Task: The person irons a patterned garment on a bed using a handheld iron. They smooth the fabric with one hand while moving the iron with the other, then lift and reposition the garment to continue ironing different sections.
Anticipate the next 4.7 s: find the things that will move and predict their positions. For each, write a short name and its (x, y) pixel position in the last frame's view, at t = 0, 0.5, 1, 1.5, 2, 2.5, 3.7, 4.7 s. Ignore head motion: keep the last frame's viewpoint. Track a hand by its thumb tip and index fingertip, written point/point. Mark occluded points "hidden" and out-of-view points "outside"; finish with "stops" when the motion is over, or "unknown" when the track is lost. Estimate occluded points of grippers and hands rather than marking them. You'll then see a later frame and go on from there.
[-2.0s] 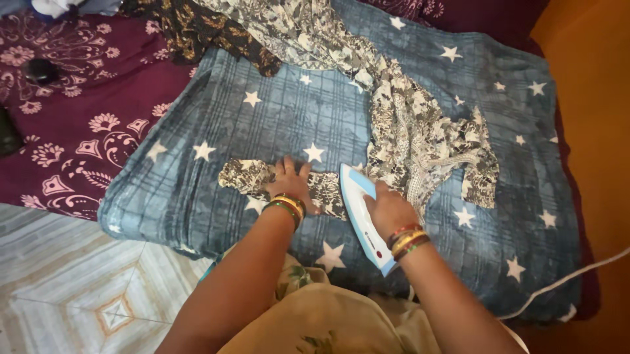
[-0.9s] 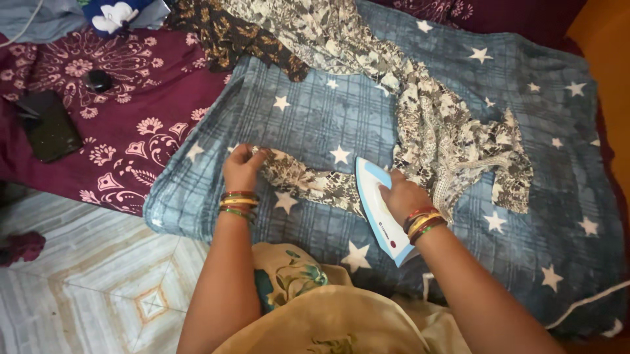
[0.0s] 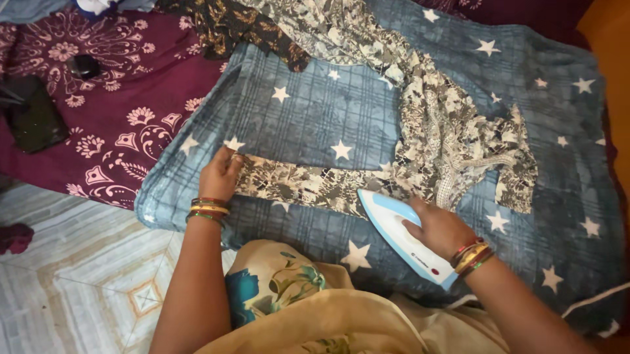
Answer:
white and blue iron: (408, 236) (372, 213) (328, 191) (343, 195) (348, 199) (310, 196) (314, 195) (292, 181)
cream and black patterned garment: (433, 116) (428, 118) (429, 114) (427, 114) (427, 113) (423, 109) (416, 105) (413, 107)
left hand: (241, 158)/(236, 156) (239, 154)/(234, 153) (237, 156)/(232, 155) (233, 154)/(232, 158) (233, 155)/(232, 157) (233, 154)/(232, 156) (232, 159)/(226, 155) (228, 159)/(227, 161)
right hand: (404, 221)/(409, 202) (369, 204)/(372, 187) (338, 187)/(332, 173) (350, 188)/(345, 173) (361, 197)/(353, 179) (315, 191)/(308, 172) (321, 188)/(319, 170) (299, 170)/(295, 154)

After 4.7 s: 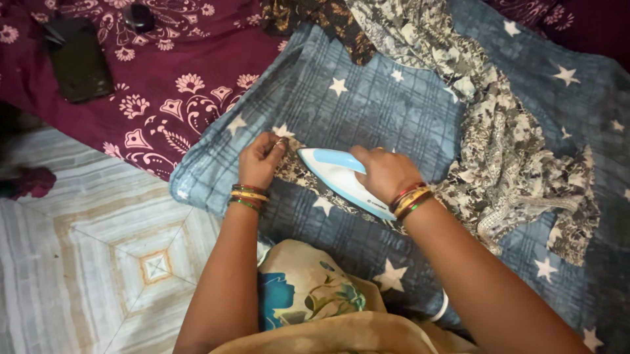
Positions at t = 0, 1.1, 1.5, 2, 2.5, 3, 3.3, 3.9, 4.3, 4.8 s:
white and blue iron: (348, 182) (320, 168) (317, 178) (308, 177) (344, 207) (381, 210) (352, 187) (338, 184) (329, 177) (330, 176)
left hand: (283, 145)/(282, 146) (269, 170)/(257, 163) (267, 179)/(261, 181) (245, 174)/(240, 176) (282, 167)/(271, 156) (281, 167)/(269, 165) (274, 159)/(262, 162) (272, 158)/(262, 160) (269, 153)/(260, 153) (292, 193)/(295, 187)
right hand: (358, 172)/(356, 155) (326, 157)/(321, 142) (322, 167)/(312, 153) (319, 169)/(309, 154) (356, 204)/(344, 187) (394, 203)/(384, 181) (362, 180)/(354, 160) (354, 177)/(346, 159) (343, 169)/(336, 154) (344, 167)/(336, 151)

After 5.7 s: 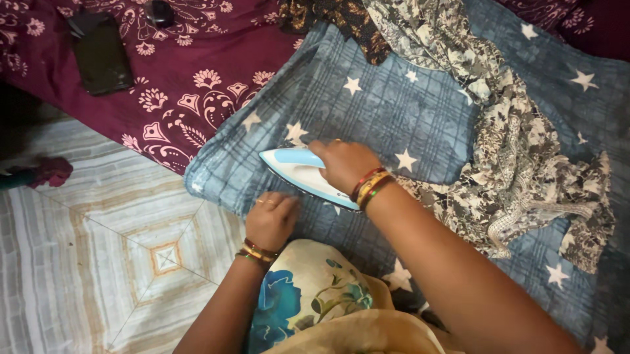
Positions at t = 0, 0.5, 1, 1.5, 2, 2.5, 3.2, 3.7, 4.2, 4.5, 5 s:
white and blue iron: (311, 175) (349, 194) (414, 233) (389, 207) (347, 170) (413, 237) (430, 208) (453, 268) (419, 222) (399, 192) (430, 252)
left hand: (295, 205)/(295, 202) (295, 174)/(295, 170) (329, 187)/(325, 166) (327, 191)/(299, 142) (330, 194)/(292, 136) (308, 177)/(305, 147) (309, 175)/(306, 146) (309, 176)/(304, 144) (290, 155)/(272, 156) (291, 166)/(272, 163) (281, 157)/(278, 159)
right hand: (321, 168)/(317, 152) (355, 188)/(347, 170) (431, 232)/(424, 204) (402, 203)/(402, 184) (358, 155)/(353, 138) (431, 231)/(424, 209) (454, 192)/(453, 180) (467, 255)/(473, 237) (428, 206)/(435, 193) (411, 172)/(411, 160) (438, 244)/(437, 219)

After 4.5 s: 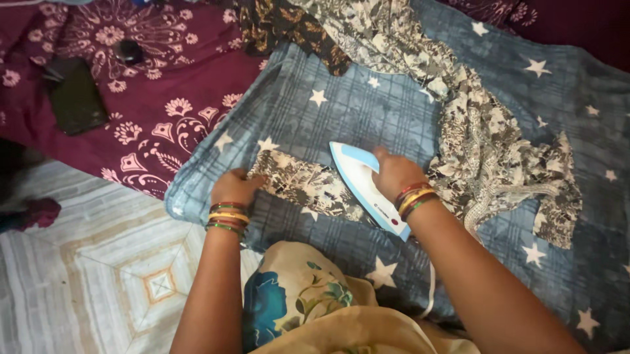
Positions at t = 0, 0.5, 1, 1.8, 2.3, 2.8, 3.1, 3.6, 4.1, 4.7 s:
white and blue iron: (369, 189) (406, 243) (333, 192) (339, 222) (491, 270) (574, 270) (569, 270) (526, 258) (485, 288) (459, 248)
cream and black patterned garment: (472, 120) (474, 122) (467, 120) (484, 129) (511, 138) (508, 136) (506, 138) (501, 128) (490, 127) (490, 127)
left hand: (264, 177)/(246, 176) (253, 169)/(252, 172) (249, 171)/(249, 178) (244, 173)/(244, 175) (365, 173)/(363, 156) (470, 256)/(468, 231) (472, 248)/(477, 243) (442, 188)/(437, 175) (416, 189)/(404, 182) (397, 188)/(391, 188)
right hand: (377, 168)/(377, 157) (412, 233)/(408, 210) (341, 182)/(341, 165) (353, 218)/(349, 201) (504, 257)/(519, 245) (592, 267)/(602, 267) (583, 267)/(599, 263) (537, 256)/(549, 241) (491, 274)/(500, 255) (465, 234)/(474, 216)

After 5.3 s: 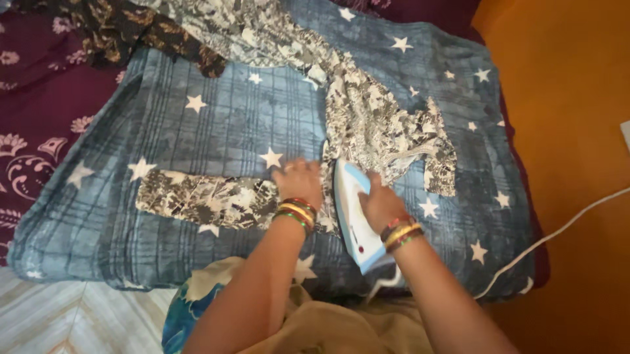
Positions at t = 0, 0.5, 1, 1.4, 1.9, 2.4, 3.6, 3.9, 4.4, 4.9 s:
white and blue iron: (360, 215) (370, 242) (360, 189) (378, 233) (421, 233) (353, 220) (363, 221) (359, 187) (395, 242) (527, 207)
left hand: (312, 179)/(311, 163) (306, 184)/(306, 187) (305, 181)/(305, 184) (301, 181)/(303, 184) (300, 181)/(303, 179) (295, 188)/(291, 186) (323, 188)/(321, 185) (319, 192)/(319, 184) (319, 194)/(320, 185) (329, 183)/(312, 169)
right hand: (363, 195)/(371, 175) (371, 220)/(382, 201) (363, 165)/(369, 146) (382, 213)/(384, 191) (430, 225)/(443, 200) (361, 208)/(354, 188) (368, 205)/(371, 183) (366, 167)/(366, 145) (400, 229)/(407, 200) (512, 218)/(555, 209)

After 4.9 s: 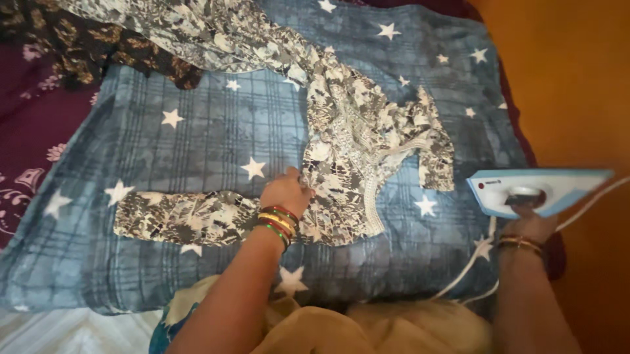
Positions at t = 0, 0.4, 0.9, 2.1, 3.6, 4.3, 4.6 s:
white and blue iron: (532, 192) (529, 195) (535, 210) stops
cream and black patterned garment: (338, 103) (338, 107) (327, 113) (317, 232) (337, 326) (229, 179) outside
left hand: (313, 189)/(295, 175) (310, 186)/(300, 186) (382, 255)/(383, 224) (282, 222)/(273, 216) outside outside (260, 134)/(233, 95)
right hand: (517, 205)/(563, 190) (510, 210)/(546, 199) (380, 251)/(392, 222) outside (417, 309)/(391, 297) (399, 39)/(401, 22) (431, 13)/outside

